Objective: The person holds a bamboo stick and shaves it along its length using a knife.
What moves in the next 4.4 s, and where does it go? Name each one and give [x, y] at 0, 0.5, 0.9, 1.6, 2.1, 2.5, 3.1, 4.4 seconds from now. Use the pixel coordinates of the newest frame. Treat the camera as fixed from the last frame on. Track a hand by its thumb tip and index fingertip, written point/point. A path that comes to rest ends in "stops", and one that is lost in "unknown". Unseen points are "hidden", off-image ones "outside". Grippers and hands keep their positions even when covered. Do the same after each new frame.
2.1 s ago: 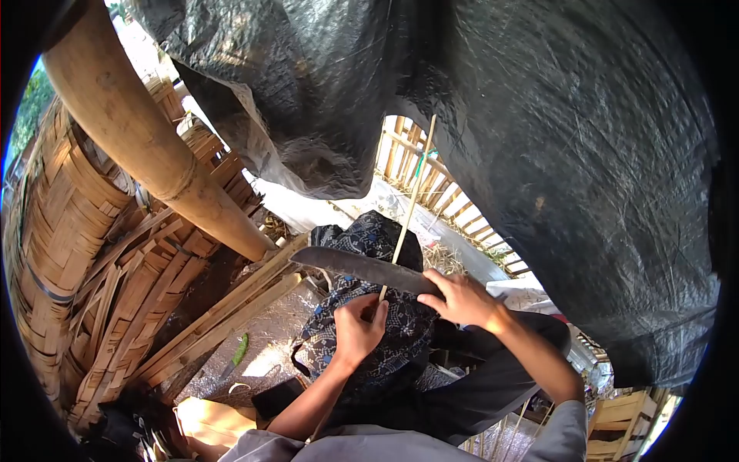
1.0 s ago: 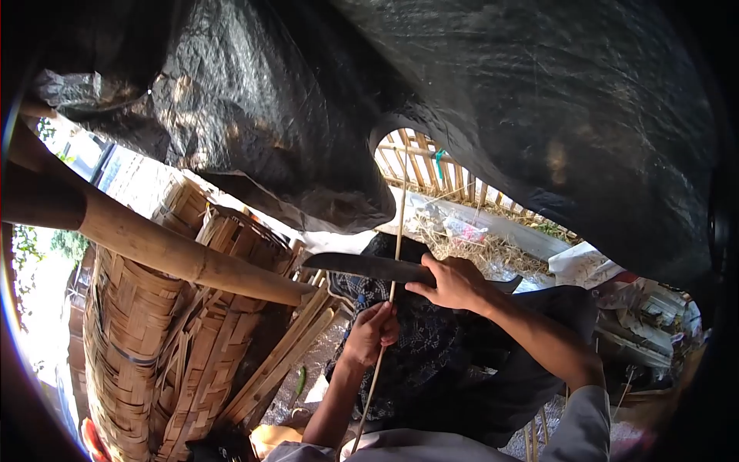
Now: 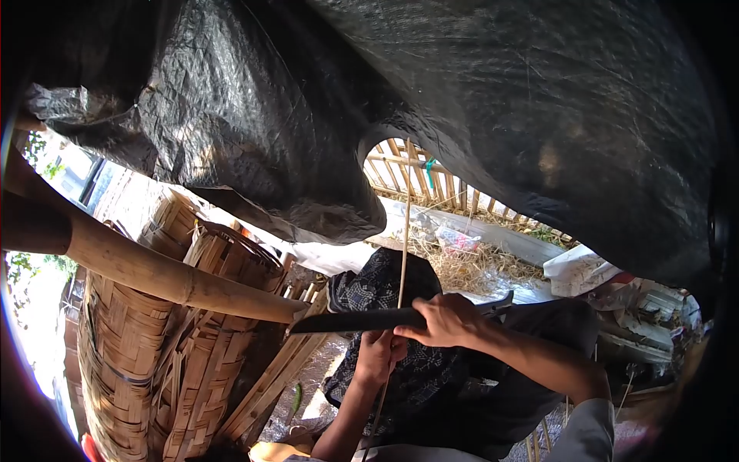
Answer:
large dark-bladed knife: [372, 320] [383, 294] [398, 292] [396, 314] [398, 286] [417, 249] [406, 292] [450, 223]
thin bamboo stick: [401, 296] [406, 286] [406, 292] [409, 304] [408, 307] [412, 312] [413, 312] [373, 311]
left hand: [394, 321]/[402, 328] [399, 325]/[406, 340] [397, 335]/[401, 351] [398, 337]/[405, 355] [402, 346]/[403, 355] [406, 351]/[404, 360] [404, 358]/[403, 365] [367, 324]/[380, 335]
right hand: [397, 334]/[427, 314] [406, 310]/[437, 303] [416, 309]/[450, 306] [420, 314]/[451, 308] [421, 313]/[457, 303] [429, 277]/[465, 287] [428, 303]/[461, 301] [471, 256]/[479, 276]

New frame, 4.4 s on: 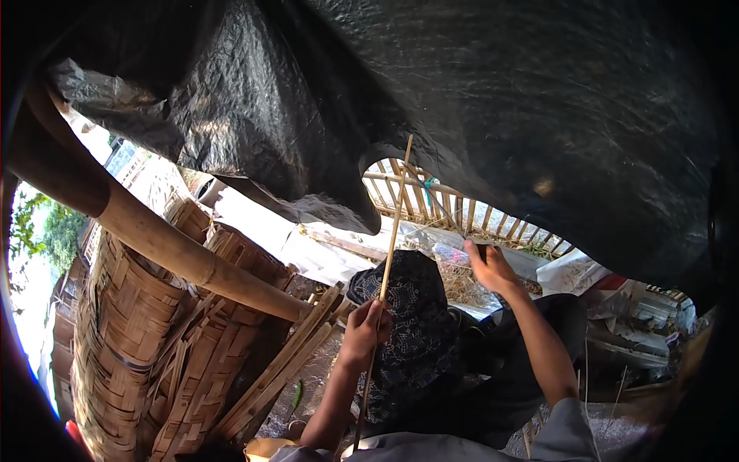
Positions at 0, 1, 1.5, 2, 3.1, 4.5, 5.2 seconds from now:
large dark-bladed knife: [448, 216] [379, 300] [379, 301] [377, 297] [376, 294] [375, 305] [379, 300]
thin bamboo stick: [383, 289] [396, 304] [393, 311] [396, 293] [399, 286] [403, 284] [399, 292]
left hand: [378, 300]/[389, 311] [385, 347]/[394, 356] [372, 367]/[386, 372] [385, 317]/[399, 323] [390, 319]/[394, 335] [393, 312]/[401, 329] [390, 337]/[391, 349]
right hand: [467, 240]/[474, 263] [405, 313]/[427, 310] [404, 315]/[429, 310] [403, 312]/[426, 307] [402, 310]/[431, 312] [404, 318]/[432, 317] [402, 316]/[431, 315]

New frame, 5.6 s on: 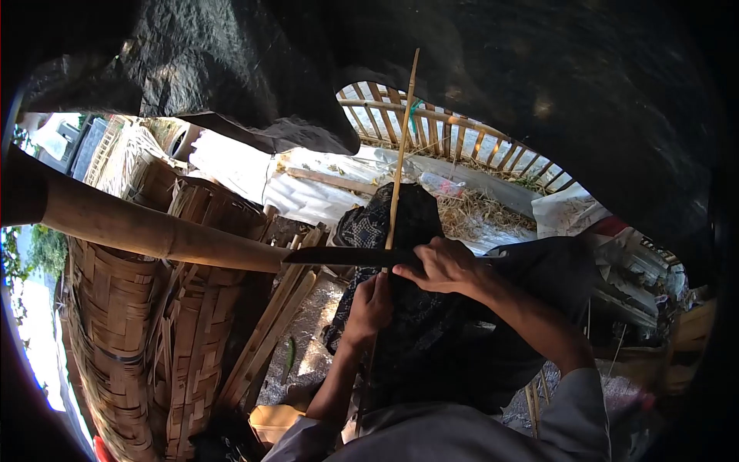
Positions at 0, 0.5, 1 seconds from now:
large dark-bladed knife: [364, 256] [383, 198] [375, 255]
left hand: [381, 276]/[389, 300] [371, 299]/[376, 321] [392, 275]/[396, 291]
right hand: [398, 269]/[430, 266] [417, 216]/[436, 229] [413, 265]/[435, 260]

